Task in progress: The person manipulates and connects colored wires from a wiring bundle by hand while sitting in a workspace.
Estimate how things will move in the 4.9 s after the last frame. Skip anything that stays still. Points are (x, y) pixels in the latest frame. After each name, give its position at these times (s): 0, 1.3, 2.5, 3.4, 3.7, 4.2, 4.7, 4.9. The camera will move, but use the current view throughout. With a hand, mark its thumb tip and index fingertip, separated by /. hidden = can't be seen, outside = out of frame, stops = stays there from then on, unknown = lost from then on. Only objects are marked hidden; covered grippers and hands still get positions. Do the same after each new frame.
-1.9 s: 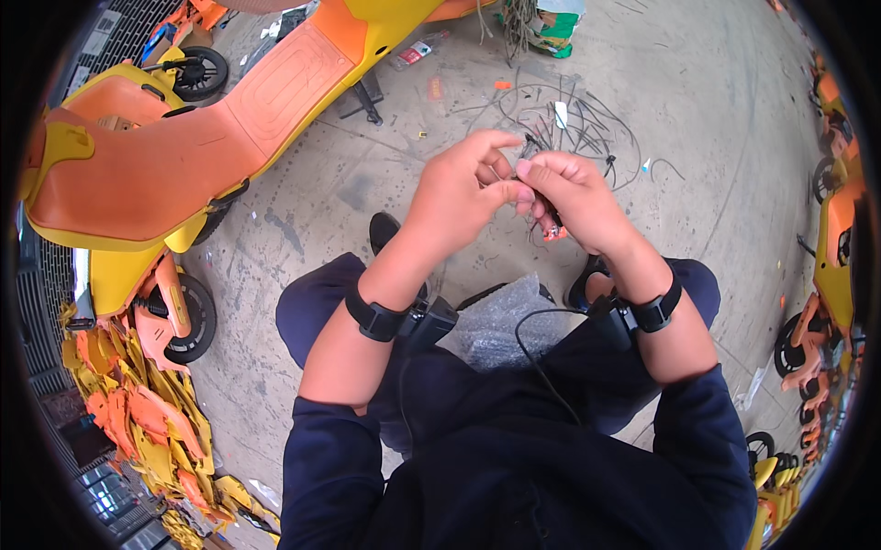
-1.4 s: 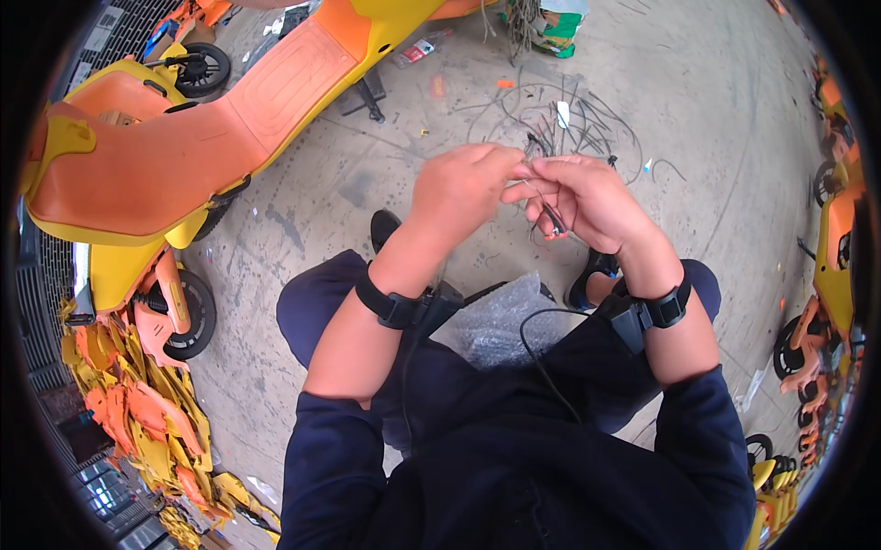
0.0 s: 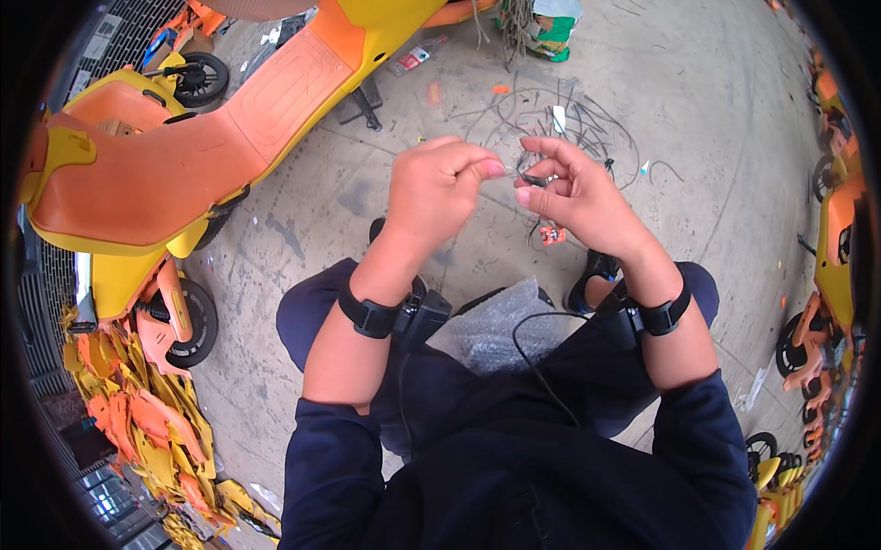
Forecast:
thin red wire: (526, 179) (562, 106) (533, 104) (528, 136) (517, 92) (494, 102) (478, 107) (473, 110)
left hand: (490, 166)/(493, 162) (565, 261)/(562, 251) (470, 112)/(535, 127) (490, 115)/(534, 134) (443, 91)/(480, 87) (441, 63)/(478, 53) (428, 61)/(468, 53) (421, 62)/(461, 57)
right hand: (521, 192)/(523, 151) (594, 102)/(559, 97) (556, 133)/(565, 139) (535, 166)/(526, 154) (560, 103)/(560, 105) (520, 129)/(497, 153) (521, 144)/(490, 156) (510, 140)/(490, 155)

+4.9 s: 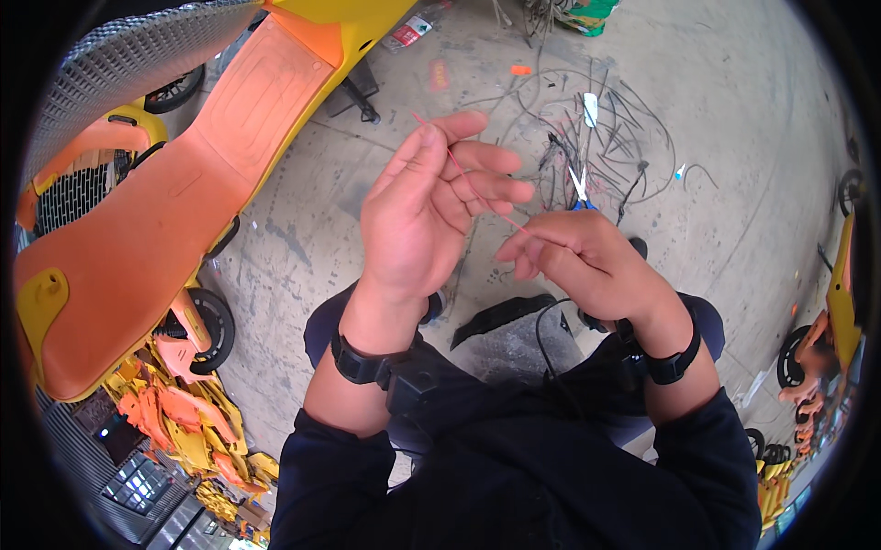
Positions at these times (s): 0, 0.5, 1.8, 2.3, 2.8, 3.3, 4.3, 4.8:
thin red wire: (493, 209) (494, 208) (544, 228) (561, 224) (549, 232) (549, 237) (567, 262) (562, 255)
left hand: (413, 131)/(476, 114) (430, 174)/(449, 193) (516, 224)/(519, 205) (544, 244)/(556, 221) (534, 234)/(544, 194) (524, 238)/(540, 221) (524, 263)/(559, 251) (533, 260)/(558, 247)
right hand: (540, 251)/(511, 260) (548, 259)/(517, 275) (569, 257)/(545, 281) (564, 252)/(568, 261) (562, 249)/(567, 252) (579, 237)/(553, 268) (591, 262)/(561, 306) (579, 270)/(566, 310)

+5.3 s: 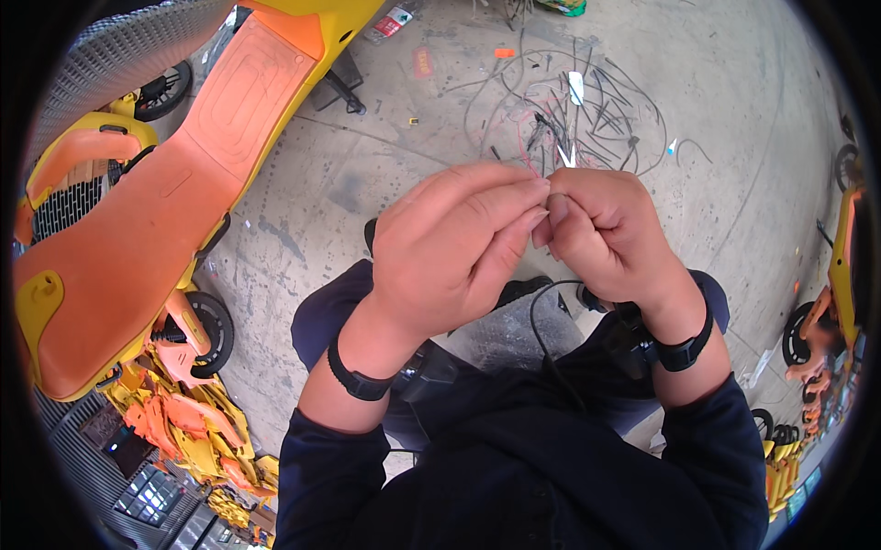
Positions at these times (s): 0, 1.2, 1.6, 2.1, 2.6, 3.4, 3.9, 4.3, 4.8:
right hand: (550, 208)/(553, 230) (544, 234)/(562, 240) (543, 229)/(564, 236) (555, 230)/(571, 246) (545, 233)/(566, 239) (551, 232)/(568, 246) (552, 227)/(570, 241) (551, 236)/(570, 246) (547, 240)/(568, 248)

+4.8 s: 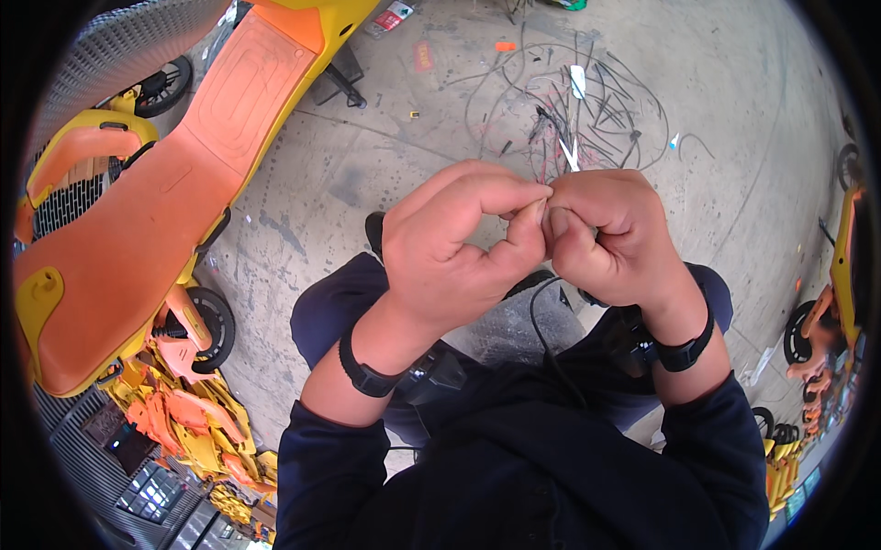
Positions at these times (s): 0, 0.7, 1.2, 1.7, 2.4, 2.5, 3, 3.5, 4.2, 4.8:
thin red wire: (548, 199) (548, 195) (539, 200) (549, 212) (554, 227) (560, 238) (563, 253) (565, 231) (546, 212) (540, 216)
left hand: (532, 204)/(537, 185) (534, 192)/(549, 165) (518, 208)/(533, 186) (510, 222)/(541, 197) (507, 240)/(554, 222) (512, 250)/(555, 233) (527, 262)/(556, 253) (522, 238)/(550, 209) (527, 218)/(540, 191) (525, 214)/(530, 203)
right hand: (550, 229)/(570, 238) (554, 233)/(568, 245) (552, 219)/(566, 225) (569, 203)/(547, 259) (579, 226)/(556, 278) (585, 234)/(556, 298) (580, 278)/(554, 326) (584, 247)/(556, 272) (554, 226)/(546, 213) (549, 238)/(562, 246)

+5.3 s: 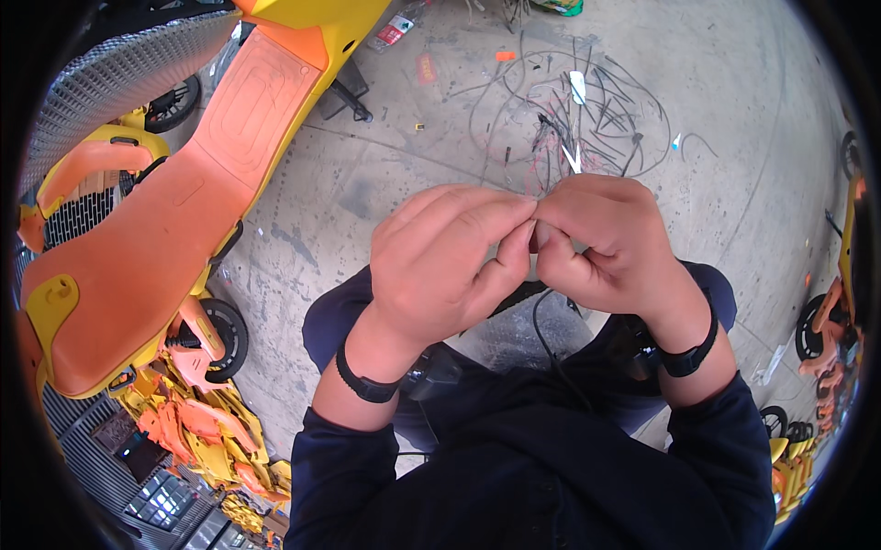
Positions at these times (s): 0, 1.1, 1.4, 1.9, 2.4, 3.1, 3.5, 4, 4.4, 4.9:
thin red wire: (534, 217) (532, 229) (526, 240) (535, 239) (531, 227) (539, 209) (549, 193) (535, 195) (523, 203) (521, 250)
left hand: (514, 219)/(522, 201) (517, 216)/(507, 209) (522, 227)/(509, 228) (522, 227)/(524, 239) (488, 200)/(510, 233) (461, 177)/(499, 217) (537, 229)/(549, 184) (500, 204)/(506, 188) (537, 235)/(504, 215) (511, 236)/(490, 250)
right hand: (544, 234)/(559, 242) (543, 246)/(546, 251) (539, 256)/(541, 261) (551, 241)/(549, 261) (570, 216)/(571, 253) (588, 210)/(596, 251) (604, 205)/(601, 247) (553, 213)/(540, 207) (536, 219)/(532, 209) (530, 264)/(530, 270)

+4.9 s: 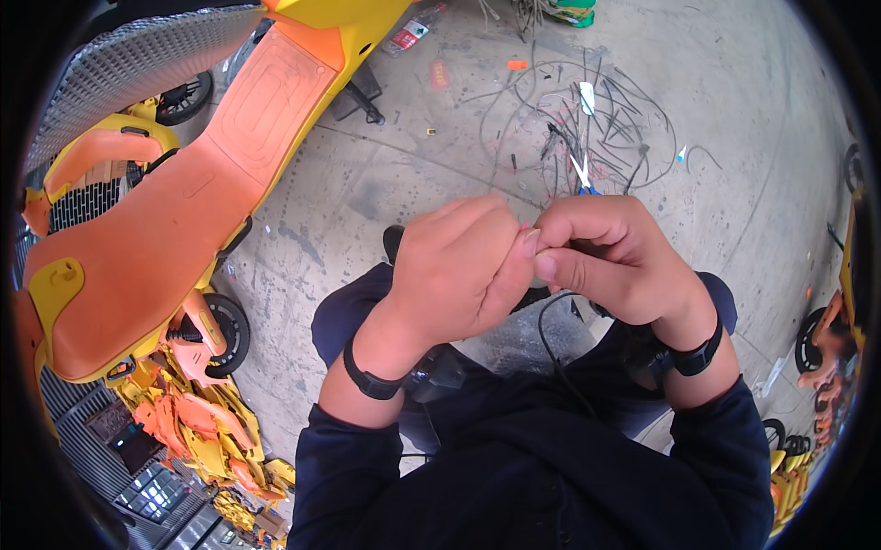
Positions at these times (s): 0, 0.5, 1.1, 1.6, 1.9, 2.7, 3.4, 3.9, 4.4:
thin red wire: (534, 250) (525, 256) (516, 243) (538, 232) (556, 197) (557, 219) (554, 244) (544, 256) (532, 249)
left hand: (525, 237)/(505, 249) (503, 210)/(504, 272) (471, 189)/(488, 254) (464, 201)/(510, 214) (533, 222)/(539, 175) (530, 236)/(533, 215) (524, 232)/(521, 230) (527, 240)/(517, 240) (518, 234)/(511, 235)
right hand: (543, 263)/(542, 269) (544, 273)/(525, 275) (558, 280)/(540, 276) (578, 262)/(553, 266) (593, 233)/(570, 240) (599, 218)/(573, 244) (568, 260)/(572, 254) (558, 272)/(564, 265) (547, 265)/(538, 255)

